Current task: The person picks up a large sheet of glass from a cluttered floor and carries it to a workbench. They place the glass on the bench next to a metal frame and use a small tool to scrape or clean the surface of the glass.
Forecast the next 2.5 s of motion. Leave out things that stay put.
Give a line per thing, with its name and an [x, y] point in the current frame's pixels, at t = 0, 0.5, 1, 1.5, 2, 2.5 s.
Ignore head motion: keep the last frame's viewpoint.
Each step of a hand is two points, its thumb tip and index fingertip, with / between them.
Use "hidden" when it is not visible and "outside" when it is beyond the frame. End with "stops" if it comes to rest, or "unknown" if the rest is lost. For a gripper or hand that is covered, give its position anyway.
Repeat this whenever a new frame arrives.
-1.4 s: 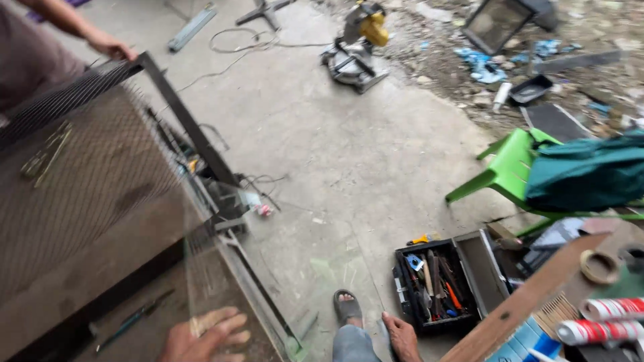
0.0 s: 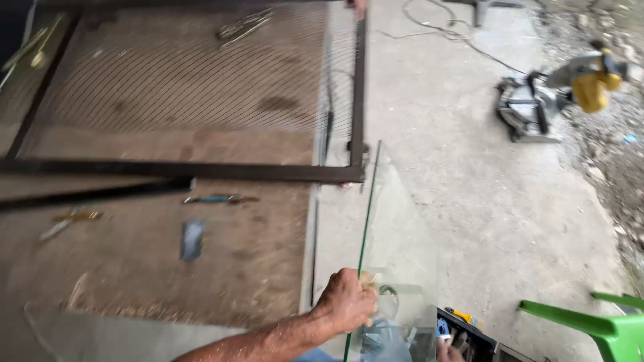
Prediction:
clear glass sheet: [394, 266] [508, 243] [496, 205] outside outside outside
left hand: [366, 294]/[371, 303] [475, 263]/[465, 260] [527, 185]/[509, 188] outside/[643, 159] outside outside

